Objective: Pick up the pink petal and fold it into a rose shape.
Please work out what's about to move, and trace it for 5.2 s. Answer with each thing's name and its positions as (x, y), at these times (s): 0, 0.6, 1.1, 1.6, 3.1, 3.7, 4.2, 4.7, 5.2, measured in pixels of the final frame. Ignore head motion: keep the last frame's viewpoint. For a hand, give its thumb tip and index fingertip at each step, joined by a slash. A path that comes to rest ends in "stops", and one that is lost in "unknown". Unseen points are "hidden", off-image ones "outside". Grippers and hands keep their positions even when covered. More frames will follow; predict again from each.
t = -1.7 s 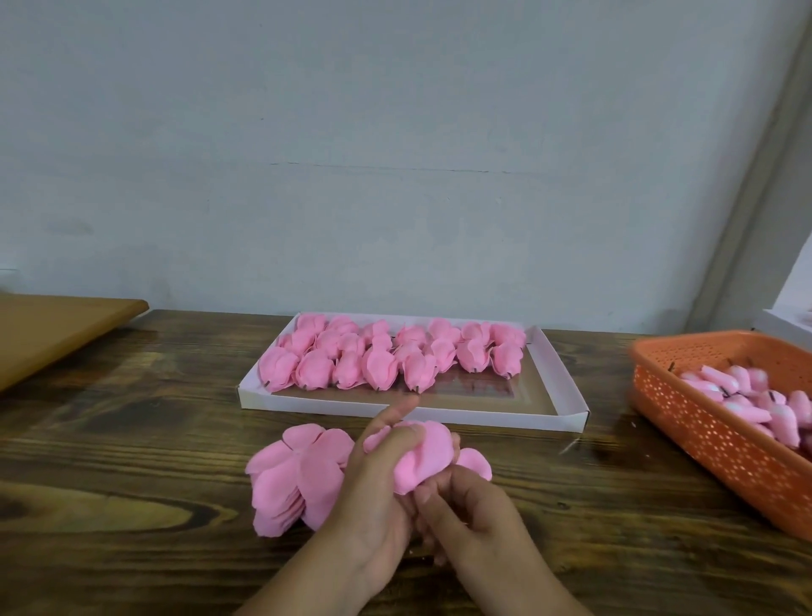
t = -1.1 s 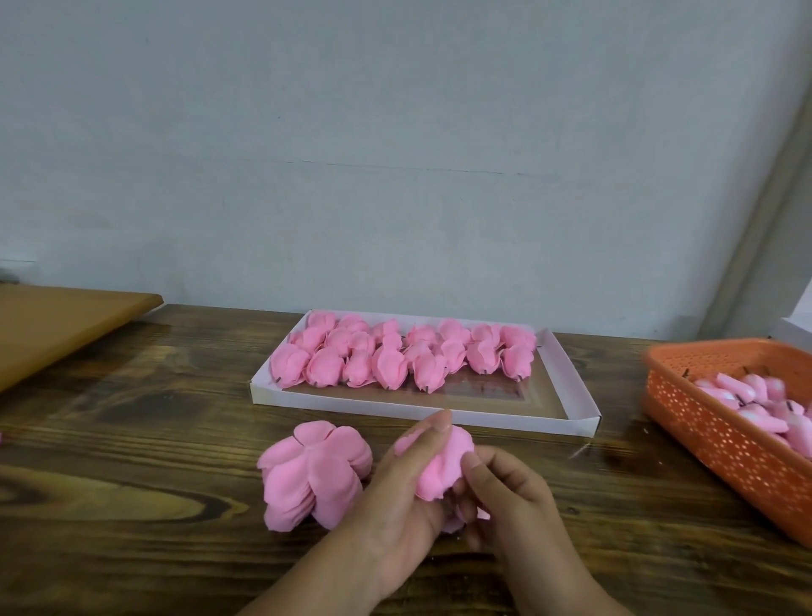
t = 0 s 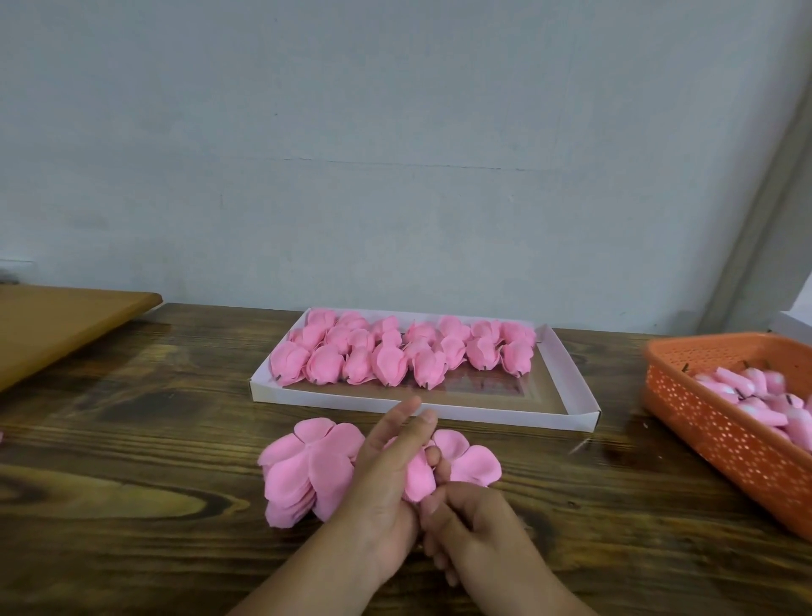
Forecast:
pink foam rose: (419, 472) (428, 476) (432, 444) (417, 448) (420, 481) (419, 492) (421, 502) (425, 508) (428, 512)
left hand: (440, 421)/(429, 402) (438, 415)/(432, 413) (494, 470)/(487, 420) (466, 426)/(454, 443) (445, 411)/(429, 457) (432, 411)/(438, 418) (428, 411)/(445, 406) (436, 417)/(453, 414) (452, 427)/(468, 423)
right hand: (423, 495)/(426, 539) (406, 514)/(411, 458) (452, 475)/(418, 452) (416, 495)/(428, 456) (407, 489)/(407, 509) (408, 494)/(405, 516) (410, 510)/(402, 495) (414, 506)/(409, 519) (425, 514)/(412, 508)

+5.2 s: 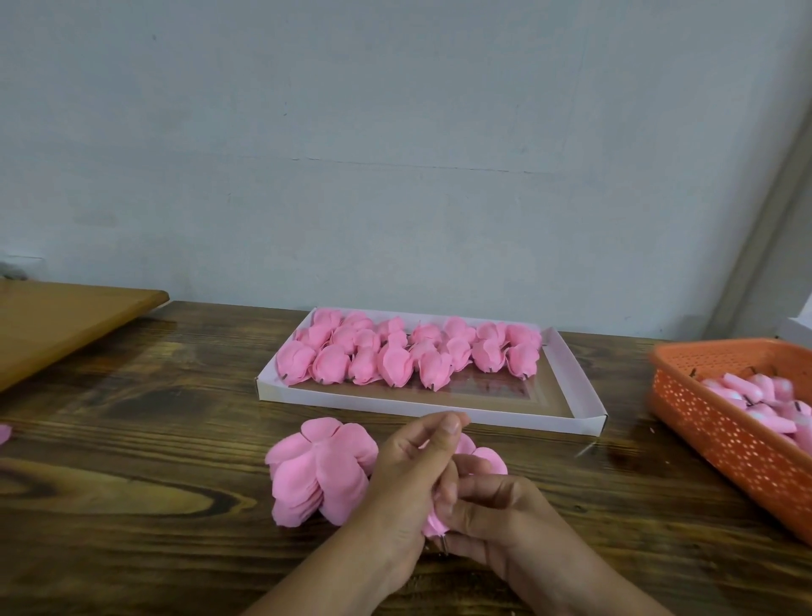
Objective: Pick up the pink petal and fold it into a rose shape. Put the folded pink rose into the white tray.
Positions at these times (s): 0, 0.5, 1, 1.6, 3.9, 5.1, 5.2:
pink foam rose: (435, 513) (501, 369) (490, 356) (477, 359) (472, 373) stops
pink five-lobed petal sheet: (473, 460) (473, 460) (473, 460) (473, 460) (473, 460) (459, 471) (459, 471)
left hand: (462, 429)/(477, 424) (449, 442)/(445, 375) (465, 487)/(496, 430) (460, 480)/(492, 428) unknown
right hand: (433, 515)/(420, 509) (502, 377)/(493, 378) (492, 351)/(499, 356) (476, 371)/(482, 381) unknown

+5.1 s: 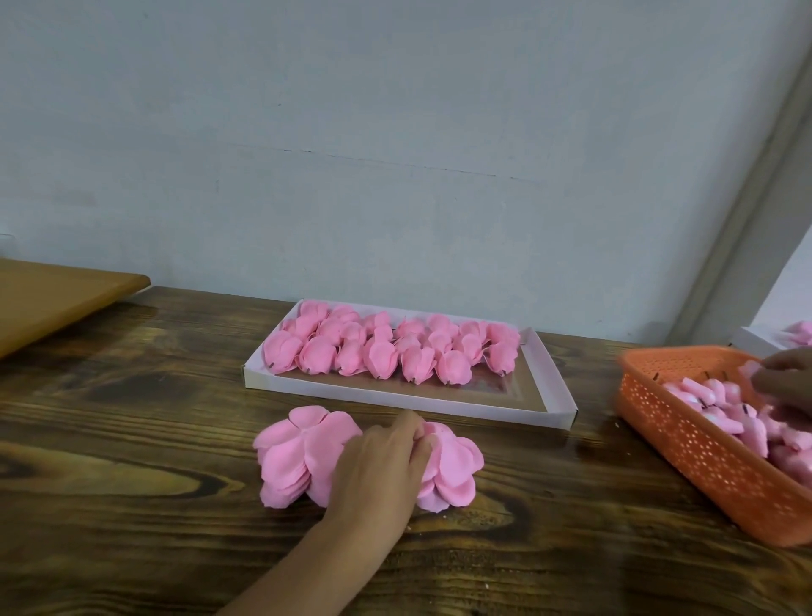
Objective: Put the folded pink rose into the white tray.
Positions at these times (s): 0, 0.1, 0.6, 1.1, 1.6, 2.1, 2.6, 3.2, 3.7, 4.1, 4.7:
pink five-lobed petal sheet: (440, 458) (440, 458) (439, 452) (431, 440) (434, 439) (441, 438) (449, 441) (439, 443) (435, 449) (449, 445) (452, 444)
pink rosebud core with stem: hidden (740, 358) (520, 381) (472, 407) (472, 403) (468, 407) (469, 413) (461, 421) (442, 429) (453, 418) (458, 412)
left hand: (435, 428)/(425, 424) (435, 429)/(428, 421) (432, 447)/(430, 414) (431, 447)/(432, 413) (433, 448)/(433, 412) (446, 444)/(444, 408) (459, 422)/(445, 407) (420, 411)/(436, 420) (421, 407)/(436, 424) (447, 425)/(462, 426) (451, 425)/(458, 420)

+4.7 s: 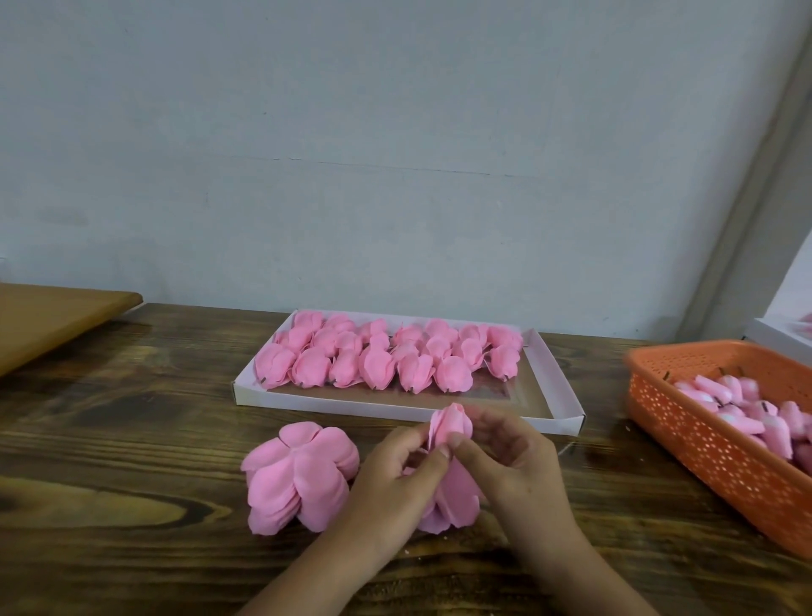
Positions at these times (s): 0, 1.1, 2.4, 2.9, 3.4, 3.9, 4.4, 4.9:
left hand: (448, 438)/(456, 432) (459, 461)/(468, 436) (420, 430)/(422, 429) (433, 458)/(448, 439) (439, 446)/(453, 450) (440, 441)/(465, 454) (439, 443)/(461, 449) (444, 435)/(461, 435)
right hand: (452, 443)/(451, 417) (442, 448)/(433, 434) (444, 451)/(440, 425) (451, 443)/(447, 425) (449, 439)/(442, 434) stops

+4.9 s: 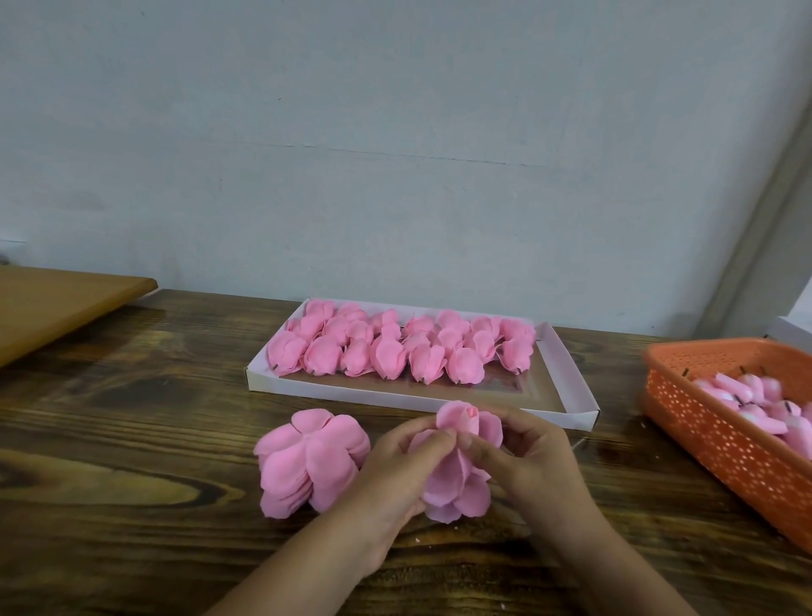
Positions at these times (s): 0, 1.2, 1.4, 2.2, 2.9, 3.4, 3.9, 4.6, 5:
left hand: (457, 426)/(474, 426) (458, 425)/(463, 418) (460, 427)/(465, 417) (460, 422)/(465, 401) (429, 424)/(444, 428) (435, 437)/(459, 421) (452, 426)/(452, 400) (452, 415)/(455, 410) (458, 420)/(459, 421)
right hand: (458, 438)/(453, 420) (465, 429)/(468, 411) (465, 429)/(462, 412) (466, 431)/(462, 410) (471, 435)/(461, 423) (476, 430)/(466, 423) (470, 431)/(461, 419) (470, 424)/(451, 421) (458, 427)/(451, 429)

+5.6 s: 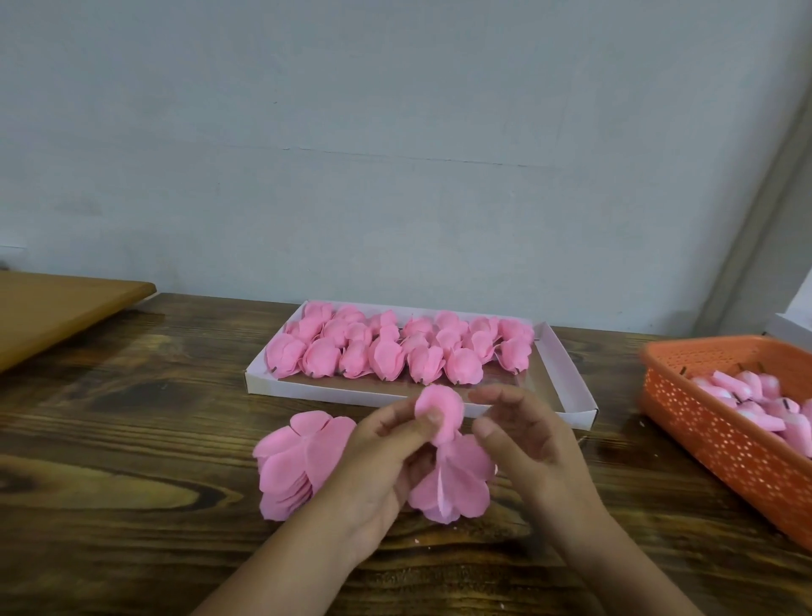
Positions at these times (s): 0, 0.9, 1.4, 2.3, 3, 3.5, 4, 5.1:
pink five-lobed petal sheet: (440, 423) (457, 419) (457, 421) (464, 430) (452, 415) (447, 410) (462, 429) (461, 435)
pink rosebud core with stem: hidden hidden (458, 408) (465, 415) (454, 405) (446, 401) (460, 420) (460, 429)
left hand: (441, 419)/(445, 411) (450, 430)/(459, 411) (460, 434)/(456, 404) (471, 440)/(465, 410) (466, 436)/(451, 386) (456, 436)/(447, 388) (468, 446)/(461, 402) (476, 448)/(468, 408)
right hand: (470, 431)/(467, 394) (476, 419)/(459, 422) (471, 427)/(476, 427) (475, 415)/(472, 426) (497, 404)/(494, 408) (479, 415)/(469, 436) (483, 419)/(494, 403) (474, 429)/(458, 414)

